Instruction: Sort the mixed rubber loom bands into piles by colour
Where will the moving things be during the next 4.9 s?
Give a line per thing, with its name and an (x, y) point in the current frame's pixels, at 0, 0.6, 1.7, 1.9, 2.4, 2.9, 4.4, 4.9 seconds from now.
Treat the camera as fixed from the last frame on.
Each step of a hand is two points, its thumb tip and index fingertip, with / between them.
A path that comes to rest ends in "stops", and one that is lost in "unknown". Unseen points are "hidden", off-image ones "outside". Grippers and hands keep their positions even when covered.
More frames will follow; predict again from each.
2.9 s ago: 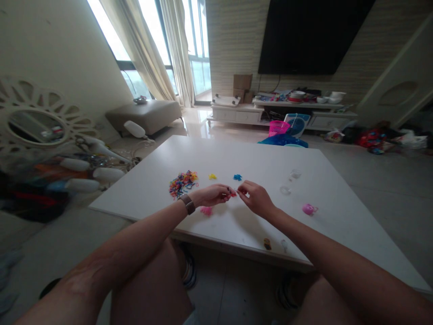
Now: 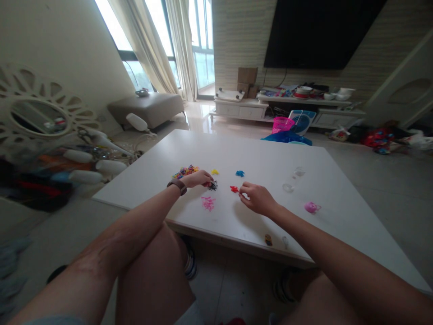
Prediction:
left hand: (212, 183)/(213, 183) (229, 189)/(231, 185) (224, 187)/(224, 182) (230, 191)/(232, 184) (215, 177)/(214, 180) (205, 173)/(208, 174) (194, 182)/(195, 181) (195, 180)/(197, 178)
right hand: (240, 195)/(240, 196) (235, 195)/(236, 195) (237, 188)/(236, 187) (231, 190)/(228, 188) (240, 184)/(242, 185) (244, 182)/(244, 184) (247, 191)/(249, 194) (248, 192)/(249, 195)

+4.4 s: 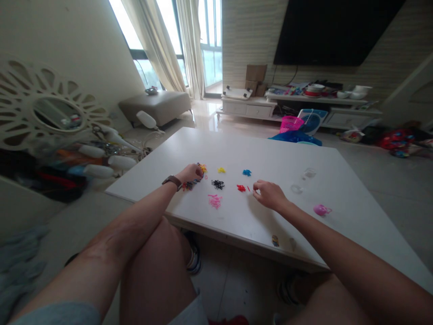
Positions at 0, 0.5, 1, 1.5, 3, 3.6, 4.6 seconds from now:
small bunch of mixed loom bands: hidden hidden hidden (203, 173) (237, 188) (216, 177) (238, 192)
left hand: (201, 179)/(202, 178) (202, 177)/(204, 176) (197, 183)/(201, 180) (203, 178)/(205, 176) (238, 191)/(240, 193) (219, 179)/(218, 179) (240, 198)/(246, 191)
right hand: (254, 190)/(255, 193) (255, 191)/(256, 195) (255, 192)/(257, 196) (255, 192)/(256, 196) (245, 189)/(244, 191) (245, 189)/(245, 191) (242, 194)/(237, 193)

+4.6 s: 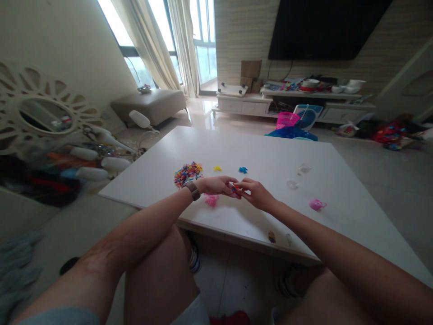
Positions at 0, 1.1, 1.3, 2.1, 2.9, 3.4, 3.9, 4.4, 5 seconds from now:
left hand: (236, 196)/(242, 188) (230, 186)/(231, 181) (230, 185)/(231, 181) (224, 165)/(224, 167) (198, 172)/(200, 168) (196, 171)/(198, 170) (196, 169)/(196, 170) (197, 170)/(198, 170) (198, 173)/(200, 172)
right hand: (238, 192)/(233, 191) (250, 172)/(249, 172) (252, 174)/(250, 174) (245, 185)/(242, 181) (254, 198)/(245, 189) (253, 198)/(246, 191) (253, 197)/(247, 192) stops

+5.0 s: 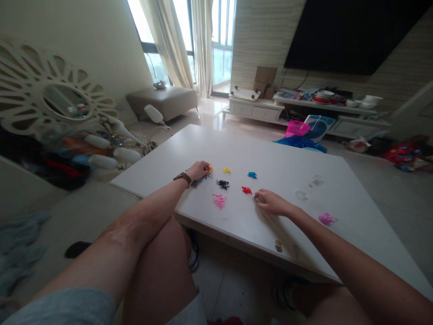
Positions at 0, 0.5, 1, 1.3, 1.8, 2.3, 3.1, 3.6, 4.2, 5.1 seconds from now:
small tangle of loom bands: hidden hidden hidden hidden hidden hidden (205, 170) (216, 172) (245, 189) (242, 188)
left hand: (207, 173)/(209, 172) (209, 175)/(209, 175) (208, 172)/(209, 173) (209, 175)/(209, 175) (210, 177)/(210, 176) (210, 177)/(212, 178) (210, 168)/(209, 167) (220, 172)/(217, 171) (246, 192)/(245, 191) (240, 191)/(240, 188)
right hand: (260, 204)/(254, 201) (260, 203)/(254, 202) (260, 204)/(255, 202) (260, 203)/(255, 202) (259, 203)/(255, 202) (260, 203)/(255, 202) (259, 202)/(255, 202) (257, 198)/(254, 198) (247, 191)/(247, 192) (245, 191)/(244, 188)

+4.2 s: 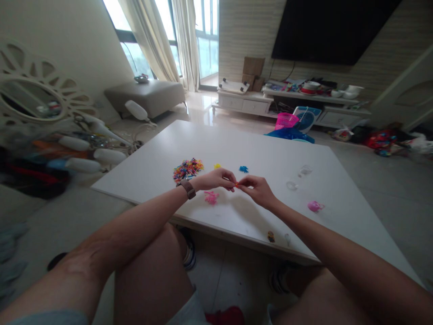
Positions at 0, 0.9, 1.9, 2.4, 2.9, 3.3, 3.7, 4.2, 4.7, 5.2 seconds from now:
left hand: (237, 187)/(236, 186) (231, 186)/(231, 183) (237, 187)/(233, 188) (237, 183)/(234, 185) (220, 176)/(218, 178) (221, 169)/(223, 175) (233, 187)/(237, 184) (241, 188)/(242, 184) (241, 184)/(244, 181) (242, 183)/(242, 182)

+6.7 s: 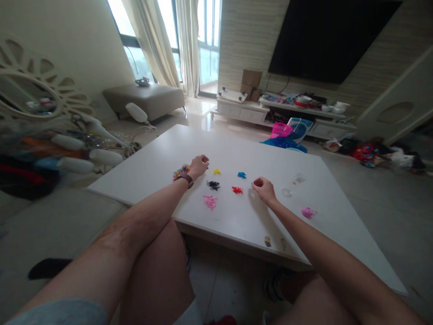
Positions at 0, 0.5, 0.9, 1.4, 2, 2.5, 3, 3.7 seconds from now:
small bunch of pink and dark loom bands: hidden hidden hidden hidden (185, 168) (207, 178) (216, 180) (221, 181)
left hand: (207, 164)/(209, 161) (183, 165)/(184, 164) (184, 177)/(185, 175) (185, 175)/(186, 175) (189, 169)/(186, 170) (209, 175)/(207, 175) (219, 179)/(217, 178) (223, 178)/(220, 179)
right hand: (252, 185)/(254, 184) (246, 172)/(247, 174) (247, 174)/(246, 174) (244, 174)/(243, 174) (243, 173)/(242, 174) (228, 179)/(226, 178) (229, 179)/(227, 180) (224, 182)/(224, 180)

